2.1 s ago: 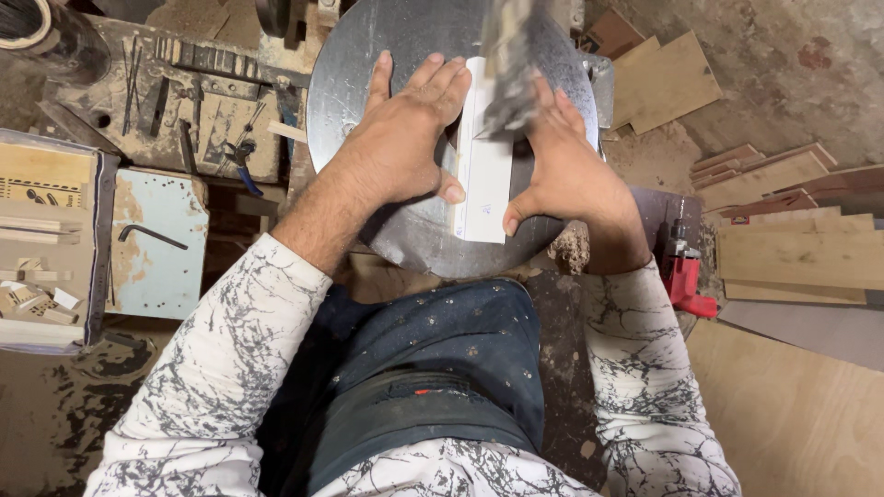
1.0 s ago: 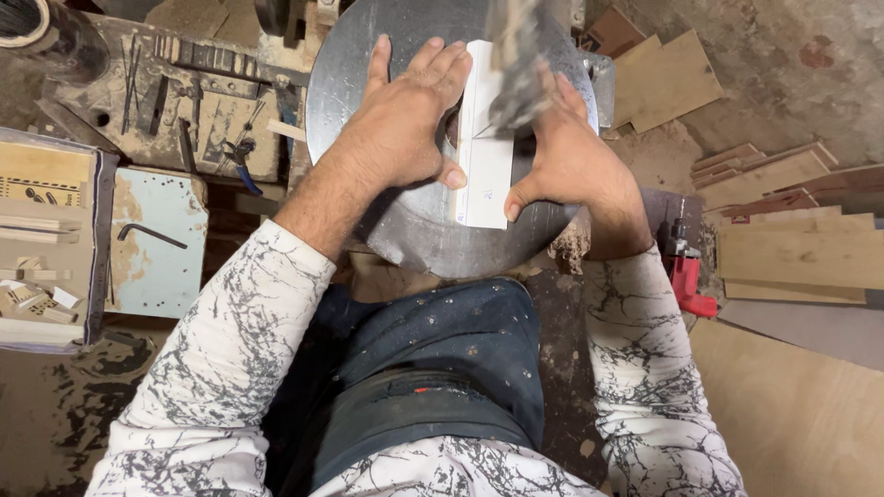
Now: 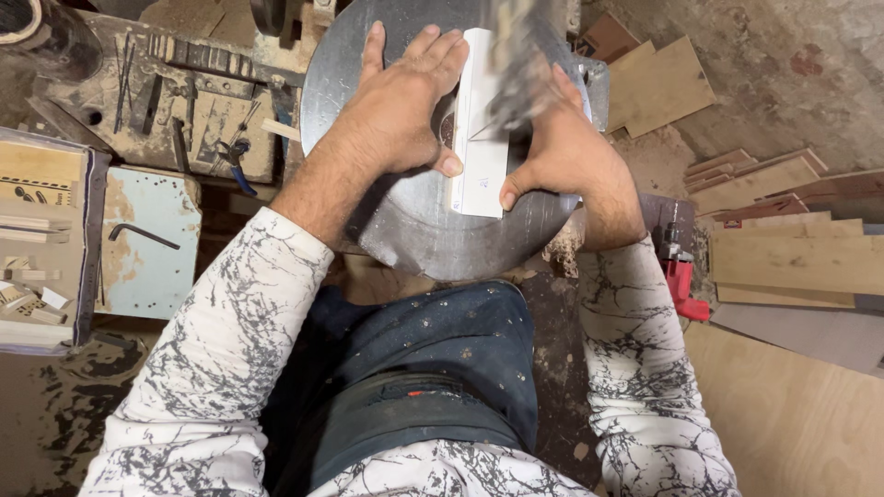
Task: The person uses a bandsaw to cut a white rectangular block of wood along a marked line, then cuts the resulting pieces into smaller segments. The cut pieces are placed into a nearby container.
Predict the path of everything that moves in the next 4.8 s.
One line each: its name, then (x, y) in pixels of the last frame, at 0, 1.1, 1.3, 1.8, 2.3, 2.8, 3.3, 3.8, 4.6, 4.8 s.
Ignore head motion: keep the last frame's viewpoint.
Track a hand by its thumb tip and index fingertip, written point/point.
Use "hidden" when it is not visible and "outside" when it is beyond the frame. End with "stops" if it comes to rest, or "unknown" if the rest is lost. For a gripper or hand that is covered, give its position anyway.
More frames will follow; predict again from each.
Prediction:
white rectangular wood block: (479, 124) (480, 114) (477, 113) (481, 105) (484, 99) (482, 92) (476, 86) (479, 77) (479, 67) (480, 63)
left hand: (453, 181)/(457, 42) (449, 168)/(459, 29) (450, 166)/(459, 25) (451, 163)/(460, 20) (453, 157)/(458, 13) (452, 152)/(458, 6) (457, 143)/outside (453, 130)/outside (455, 116)/(460, 18) (459, 112)/(461, 14)
right hand: (505, 211)/(502, 129) (507, 195)/(516, 69) (505, 197)/(525, 38) (509, 188)/(500, 125) (504, 184)/(499, 103) (518, 168)/(506, 111) (501, 164)/(524, 17) (507, 115)/(517, 35) (526, 46)/(509, 37) (502, 87)/outside

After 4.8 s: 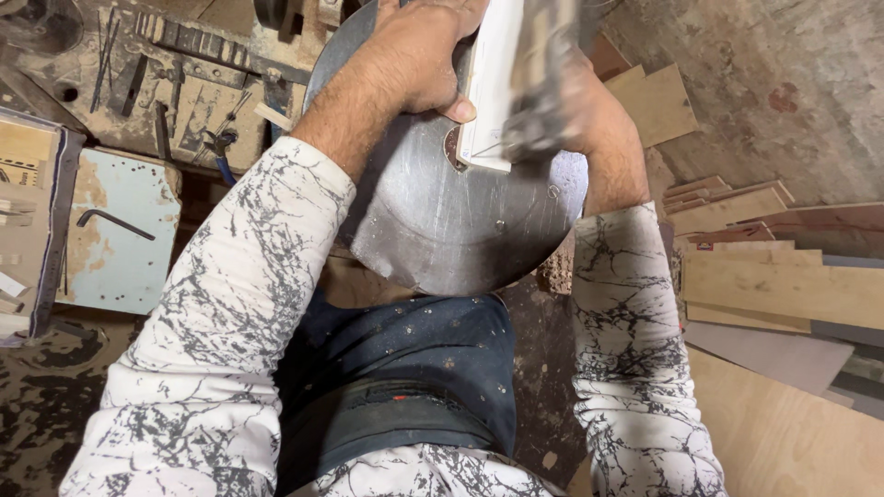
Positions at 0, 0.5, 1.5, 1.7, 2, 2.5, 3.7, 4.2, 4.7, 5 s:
white rectangular wood block: (492, 76) (483, 68) (483, 137) (490, 109) (509, 118) (553, 213) hidden hidden hidden hidden
thin white-faced wood strip: hidden hidden (419, 183) (420, 185) (416, 189) (410, 230) (348, 247) (343, 225) stops
thin white-faced wood strip: (275, 117) (275, 117) (275, 117) (275, 117) (275, 117) (275, 117) (275, 117) (275, 117) (280, 120) (308, 163)
left hand: (468, 122)/(478, 28) (462, 115)/outside (406, 251)/(429, 126) (408, 249)/(430, 125) (417, 225)/(428, 131) (431, 251)/(410, 184) (359, 247)/(348, 237) (301, 239)/(289, 221) (312, 156)/(316, 136) (324, 182)/(311, 175)
right hand: (510, 101)/(543, 13) (528, 102)/(522, 48) (480, 210)/(503, 100) (492, 184)/(514, 89) (511, 184)/(529, 94) (528, 240)/(565, 202) (483, 215)/(495, 207) (451, 205)/(464, 192) (459, 213)/(478, 197) (462, 215)/(480, 195)

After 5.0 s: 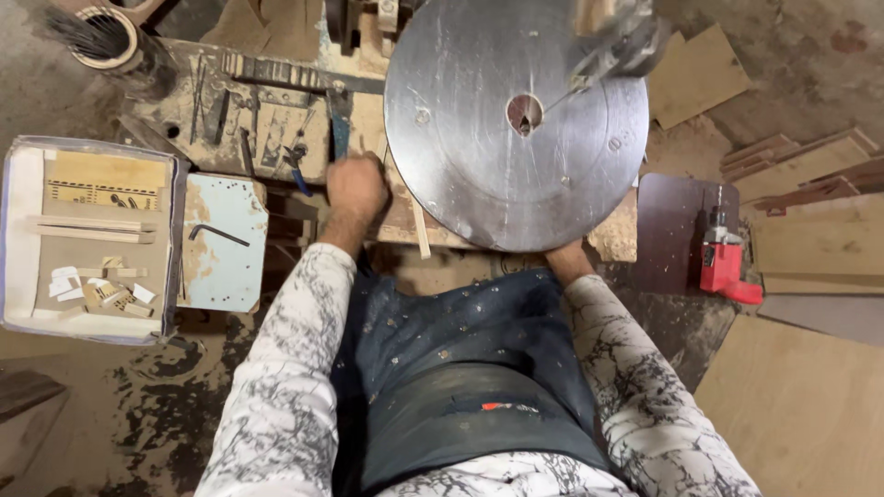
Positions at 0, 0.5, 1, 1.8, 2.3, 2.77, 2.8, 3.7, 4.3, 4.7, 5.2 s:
white rectangular wood block: hidden hidden (547, 350) (142, 418) (94, 398) outside outside (58, 285) stops
thin white-faced wood strip: (366, 160) (396, 205) (396, 205) (396, 205) (396, 205) (396, 205) (396, 205) (396, 205) (435, 217) (396, 242) (418, 296)
left hand: (384, 177)/(370, 172) (401, 218)/(389, 208) (500, 301)/(502, 283) (240, 340)/(273, 299) (213, 331)/(209, 306) (43, 269)/(69, 286) (49, 270)/(73, 294) (393, 268)/(378, 257) (450, 245)/(427, 240) (416, 281)/(415, 271) (457, 338)/(452, 331)
right hand: (521, 194)/(538, 172) (528, 215)/(544, 188) (506, 336)/(526, 272) (256, 349)/(249, 304) (205, 302)/(220, 299) (318, 298)/(329, 282) (324, 298)/(335, 282) (468, 290)/(477, 277) (501, 310)/(505, 300) (482, 313)/(485, 300) (480, 342)/(482, 324)

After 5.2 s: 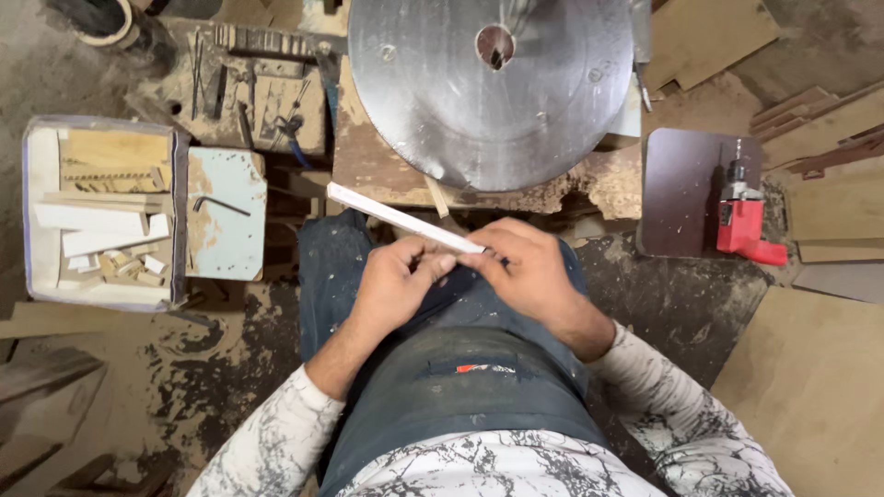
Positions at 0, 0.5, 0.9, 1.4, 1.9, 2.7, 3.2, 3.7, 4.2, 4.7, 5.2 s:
thin white-faced wood strip: (406, 221) (418, 125) (412, 93) (406, 81) (407, 88) (444, 107) (475, 118) (476, 114) (476, 110) (476, 104) (476, 100)
left hand: (447, 262)/(443, 257) (458, 134)/(459, 123) (457, 94)/(452, 78) (453, 78)/(444, 65) (455, 78)/(440, 73) (472, 75)/(464, 72) (490, 91)/(479, 81) (488, 80)/(480, 78) (490, 75)/(480, 73) (490, 69)/(480, 65) (491, 59)/(482, 57)
right hand: (465, 257)/(466, 239) (478, 145)/(497, 119) (484, 89)/(494, 68) (478, 71)/(490, 55) (480, 62)/(503, 46) (486, 54)/(485, 35) (492, 45)/(487, 31) (501, 38)/(487, 20) (490, 42)/(486, 18) (483, 36)/(488, 8) outside

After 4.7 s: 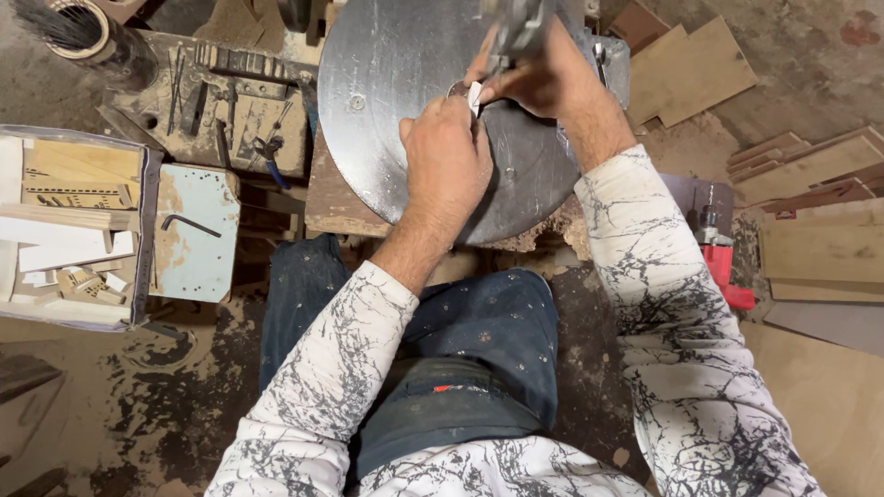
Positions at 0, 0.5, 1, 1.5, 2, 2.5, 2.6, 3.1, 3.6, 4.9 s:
thin white-faced wood strip: (464, 149) (464, 145) (454, 166) (400, 128) (422, 133) (425, 125) (426, 125) (434, 133) (453, 142) (466, 128)
left hand: (477, 127)/(467, 123) (479, 119)/(470, 116) (471, 145)/(461, 144) (450, 136)/(435, 125) (414, 149)/(399, 128) (419, 136)/(413, 122) (428, 138)/(416, 124) (441, 146)/(426, 137) (459, 147)/(446, 147) (475, 140)/(465, 140)
right hand: (472, 94)/(477, 69) (506, 14)/(488, 30) (471, 113)/(473, 90) (472, 123)/(488, 104) (488, 161)/(509, 119) (480, 132)/(489, 117) (480, 131)/(491, 116) (485, 122)/(497, 103) (487, 92)/(492, 71) (480, 73)/(471, 62)

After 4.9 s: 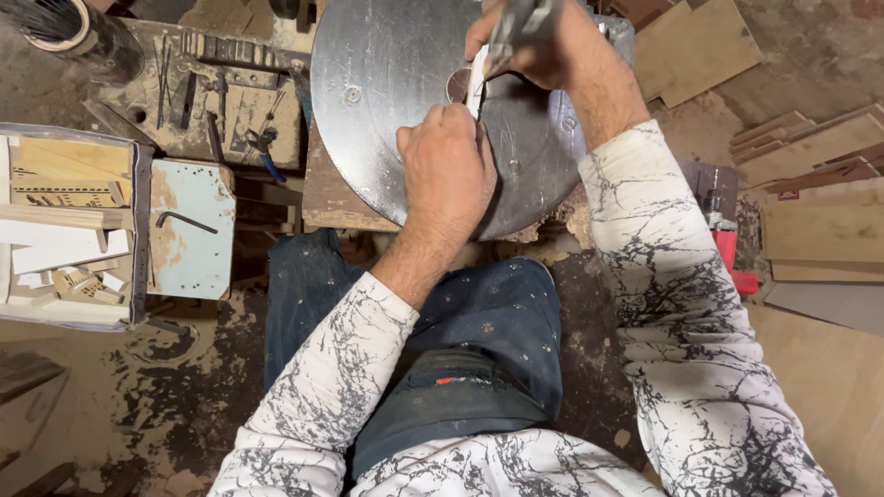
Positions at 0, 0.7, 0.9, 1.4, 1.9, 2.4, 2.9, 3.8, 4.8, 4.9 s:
thin white-faced wood strip: (470, 121) (469, 115) (470, 116) (452, 136) (456, 133) (443, 121) (446, 117) (475, 109) (478, 97) (479, 96)
left hand: (480, 134)/(469, 134) (478, 124)/(469, 127) (478, 123)/(469, 127) (457, 145)/(444, 148) (411, 142)/(395, 119) (422, 136)/(407, 121) (434, 134)/(418, 122) (476, 150)/(466, 151) (481, 131)/(470, 131) (481, 128)/(470, 129)
right hand: (482, 63)/(474, 52) (482, 43)/(473, 43) (484, 51)/(475, 45) (494, 86)/(501, 48) (507, 146)/(523, 130) (475, 129)/(481, 114) (481, 113)/(490, 98) (479, 60)/(465, 19) (495, 19)/(480, 36) (482, 59)/(476, 48)

